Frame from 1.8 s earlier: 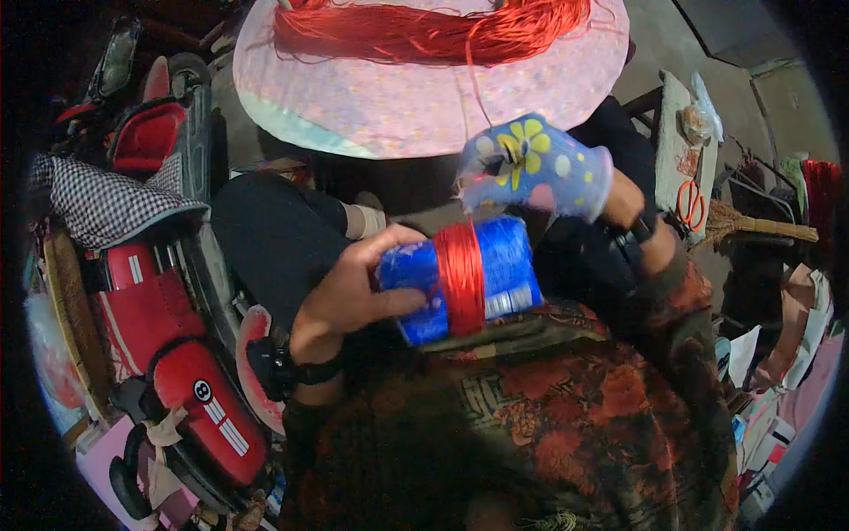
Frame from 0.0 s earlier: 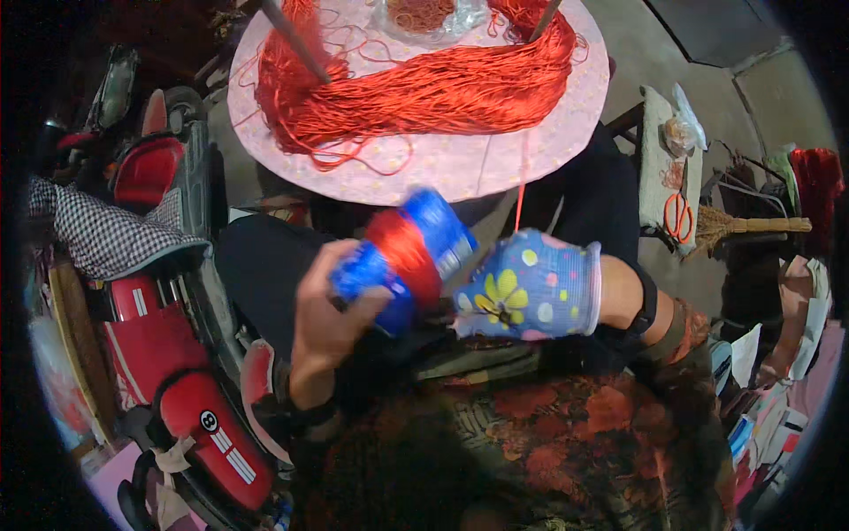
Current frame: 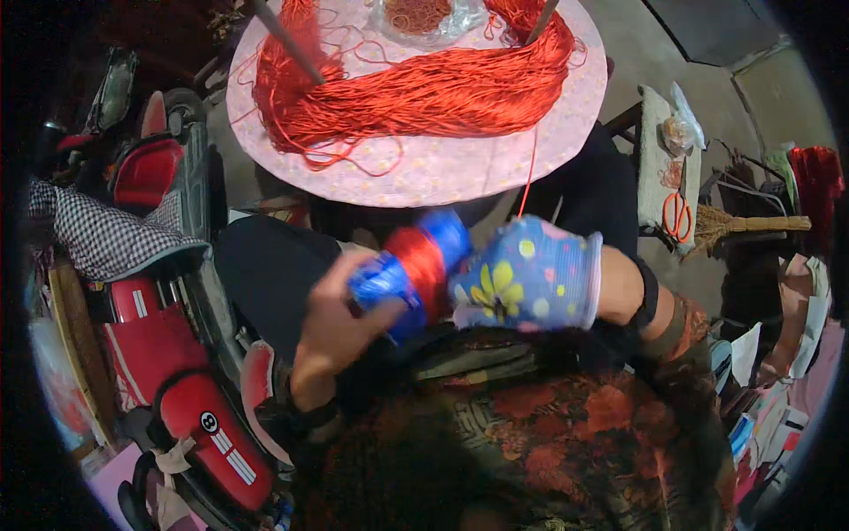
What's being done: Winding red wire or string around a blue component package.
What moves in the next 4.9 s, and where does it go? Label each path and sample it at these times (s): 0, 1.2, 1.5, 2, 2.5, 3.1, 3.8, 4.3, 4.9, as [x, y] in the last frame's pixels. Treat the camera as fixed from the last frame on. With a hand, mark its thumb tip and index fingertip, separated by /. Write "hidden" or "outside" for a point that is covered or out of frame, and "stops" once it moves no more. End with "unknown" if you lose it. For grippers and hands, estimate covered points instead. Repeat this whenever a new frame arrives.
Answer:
blue plastic-wrapped package: [411, 272] [385, 333] [398, 318] [391, 257] [373, 245] [357, 224] [308, 224] [431, 325] [389, 262]
small coil of red string: [418, 268] [332, 368] [418, 307] [390, 255] [367, 254] [352, 229] [301, 246] [416, 325] [402, 252]
left hand: [394, 308]/[375, 253] [323, 387]/[337, 298] [397, 343]/[379, 288] [374, 285]/[350, 247] [326, 285]/[337, 236] [302, 263]/[301, 241] [250, 266]/[283, 222] [384, 357]/[399, 283] [375, 274]/[350, 240]
right hand: [480, 318]/[477, 302] [445, 302]/[415, 312] [444, 296]/[448, 286] [489, 334]/[474, 325] [480, 321]/[470, 313] [461, 306]/[450, 297] [455, 266]/[441, 263] [468, 211]/[468, 199] [450, 295]/[450, 282]

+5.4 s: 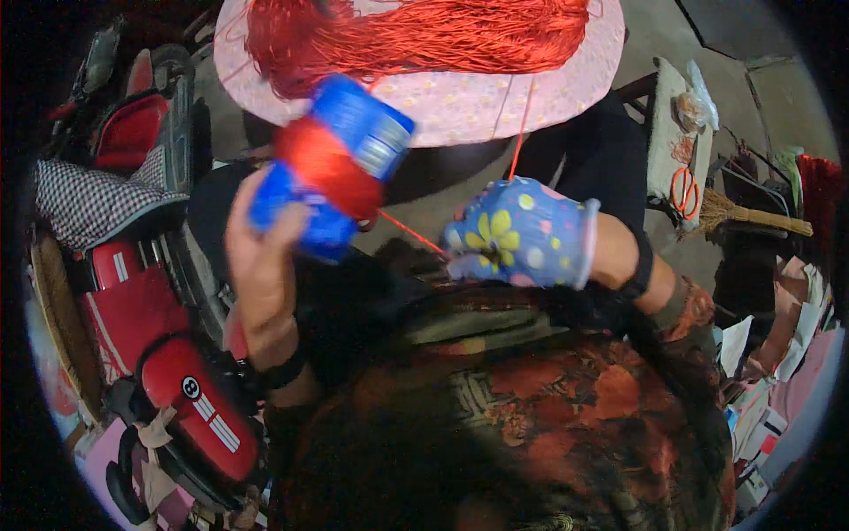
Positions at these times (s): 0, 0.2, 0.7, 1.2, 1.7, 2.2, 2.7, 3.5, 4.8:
blue plastic-wrapped package: [332, 167] [429, 265] [397, 222] [392, 203] [309, 177] [357, 183] [385, 220] [410, 231] [351, 156]
small coil of red string: [328, 169] [436, 260] [414, 213] [398, 197] [298, 189] [351, 190] [356, 235] [432, 217] [370, 136]
left hand: [297, 206]/[280, 168] [395, 284]/[383, 217] [385, 245]/[367, 200] [374, 231]/[344, 183] [220, 234]/[258, 184] [331, 223]/[336, 179] [344, 255]/[352, 193] [393, 241]/[367, 194] [330, 177]/[333, 160]
right hand: [467, 263]/[467, 252] [460, 201]/[455, 186] [477, 230]/[484, 215] [500, 270]/[491, 254] [493, 293]/[477, 273] [476, 254]/[460, 247] [472, 219]/[467, 217] [477, 256]/[486, 229] [487, 253]/[493, 233]

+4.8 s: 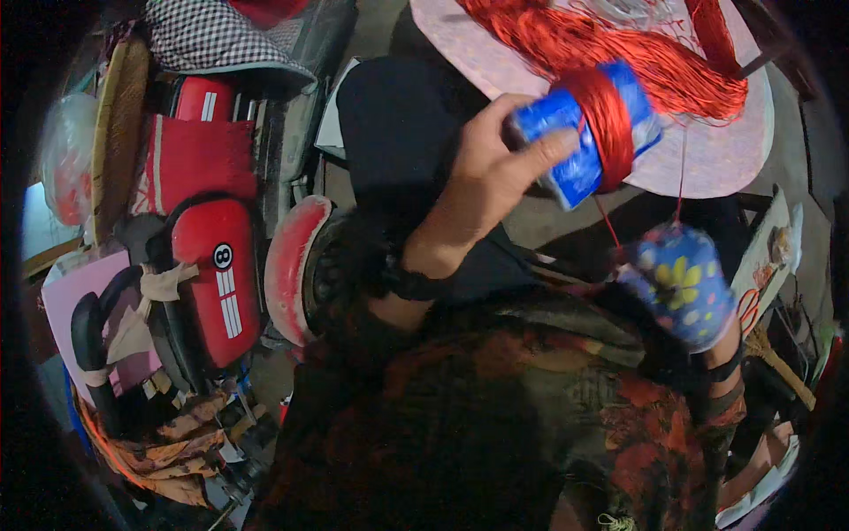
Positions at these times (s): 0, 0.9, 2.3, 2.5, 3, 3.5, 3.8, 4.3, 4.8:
blue plastic-wrapped package: [586, 133] [608, 299] [630, 174] [654, 152] [624, 211] [611, 282] [578, 197] [588, 159] [595, 161]
small coil of red string: [601, 126] [606, 299] [633, 174] [671, 151] [585, 208] [601, 280] [597, 194] [588, 158] [586, 162]
left hand: [570, 138]/[558, 122] [576, 286]/[591, 243] [597, 166]/[597, 138] [633, 153]/[626, 119] [575, 229]/[586, 191] [566, 266]/[594, 216] [565, 202]/[556, 167] [558, 153]/[555, 132] [557, 170]/[562, 143]
right hand: [624, 276]/[637, 263] [663, 208]/[661, 203] [631, 251]/[632, 238] [617, 264]/[628, 257] [656, 227]/[651, 217] [648, 209]/[641, 202] [623, 285]/[625, 271] [616, 266]/[610, 251] [622, 246]/[619, 235]

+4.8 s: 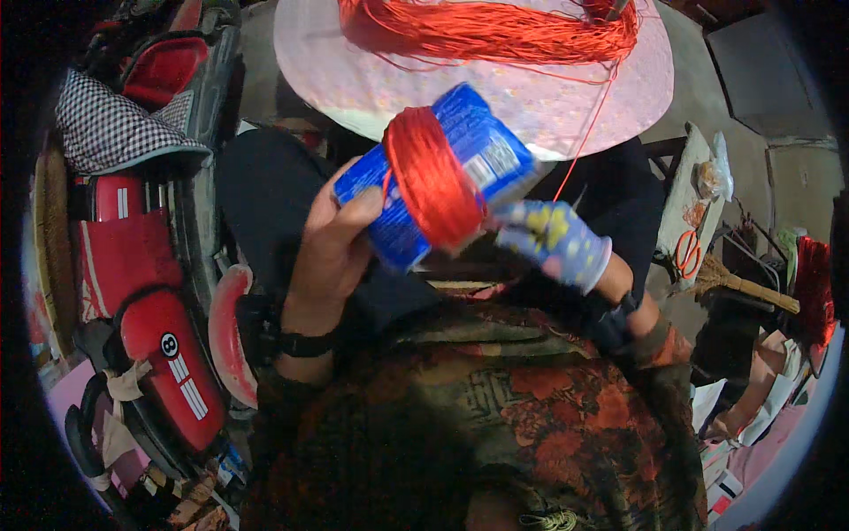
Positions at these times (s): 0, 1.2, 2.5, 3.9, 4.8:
blue plastic-wrapped package: [434, 177] [439, 183] [484, 295] [483, 324] [479, 321]
small coil of red string: [432, 178] [441, 181] [480, 279] [477, 273] [469, 234]
left hand: [391, 203]/[401, 169] [397, 204]/[404, 177] [454, 292]/[454, 212] [441, 308]/[453, 223] [445, 254]/[461, 207]
right hand: [502, 242]/[499, 232] [502, 252]/[499, 238] [515, 316]/[525, 217] [507, 310]/[493, 236] [504, 252]/[476, 206]

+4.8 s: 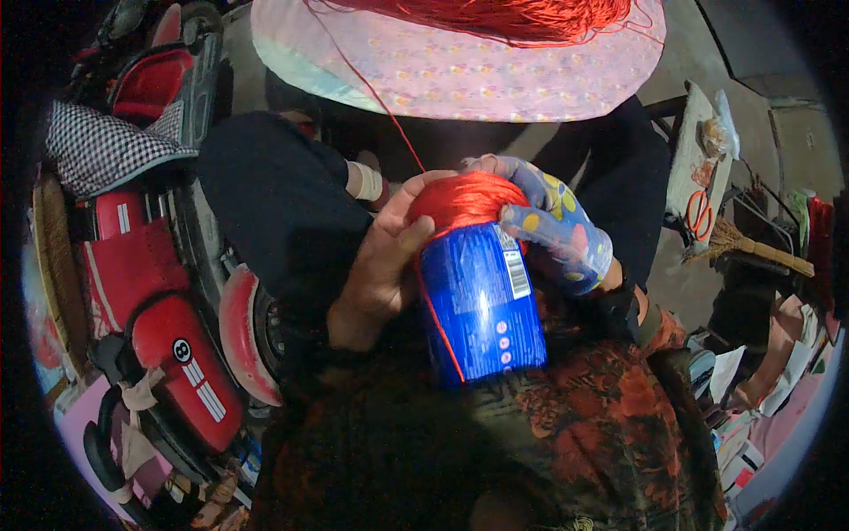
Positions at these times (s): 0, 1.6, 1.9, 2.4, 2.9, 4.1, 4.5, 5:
blue plastic-wrapped package: [480, 292] [360, 270] [370, 329] [371, 307] stops
small coil of red string: [467, 202] [615, 132] [576, 165] [521, 223] [492, 207] [423, 207] [435, 185] [430, 169]
orange-handled scissors: [700, 208] [700, 208] [700, 208] [700, 208] [700, 208] [700, 208] [701, 169] [684, 196]
left hand: [442, 224]/[457, 176] [331, 303]/[345, 190] [352, 352]/[392, 266] [513, 246]/[540, 114] [473, 213]/[485, 113] [454, 233]/[455, 209] [468, 213]/[458, 207] [474, 201]/[459, 191]
right hand: [505, 218]/[473, 173] [624, 128]/[632, 100] [587, 158]/[585, 122] [523, 236]/[505, 197] [519, 213]/[523, 179] [576, 156]/[580, 128] [677, 177]/[682, 172] [698, 191]/[694, 188]

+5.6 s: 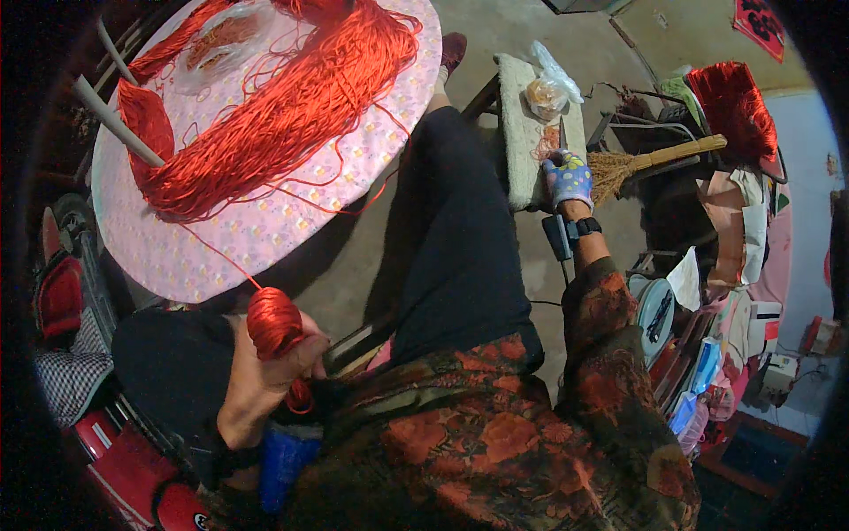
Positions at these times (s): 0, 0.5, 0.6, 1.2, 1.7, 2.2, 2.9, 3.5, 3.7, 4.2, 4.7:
small coil of red string: [276, 329] [271, 325] [270, 324] [270, 324] [269, 326] [272, 324] [273, 321] [272, 319] [264, 324] [256, 315] [243, 321]
orange-handled scissors: [562, 149] [560, 174] [558, 174] [560, 174] [561, 176] [572, 187] stops
small bunch of rubber bands: hidden hidden hidden hidden hidden hidden [563, 145] [585, 152] [563, 148] [423, 207] [481, 188]
left hand: [325, 340]/[315, 338] [319, 334]/[311, 335] [320, 334]/[311, 335] [319, 332]/[310, 335] [317, 334]/[309, 337] [320, 333]/[312, 335] [321, 329]/[311, 329] [319, 328]/[312, 330] [314, 326]/[306, 331] [301, 320]/[300, 316] [286, 323]/[287, 315]
right hand: [544, 161]/[554, 155] [582, 162]/[576, 156] [583, 163]/[577, 158] [576, 168]/[575, 164] [569, 181]/[574, 181] [581, 188]/[586, 193] [570, 141]/[573, 140] [596, 139]/[592, 133] [584, 132]/[576, 125] [486, 195]/[461, 185] [531, 175]/[505, 174]

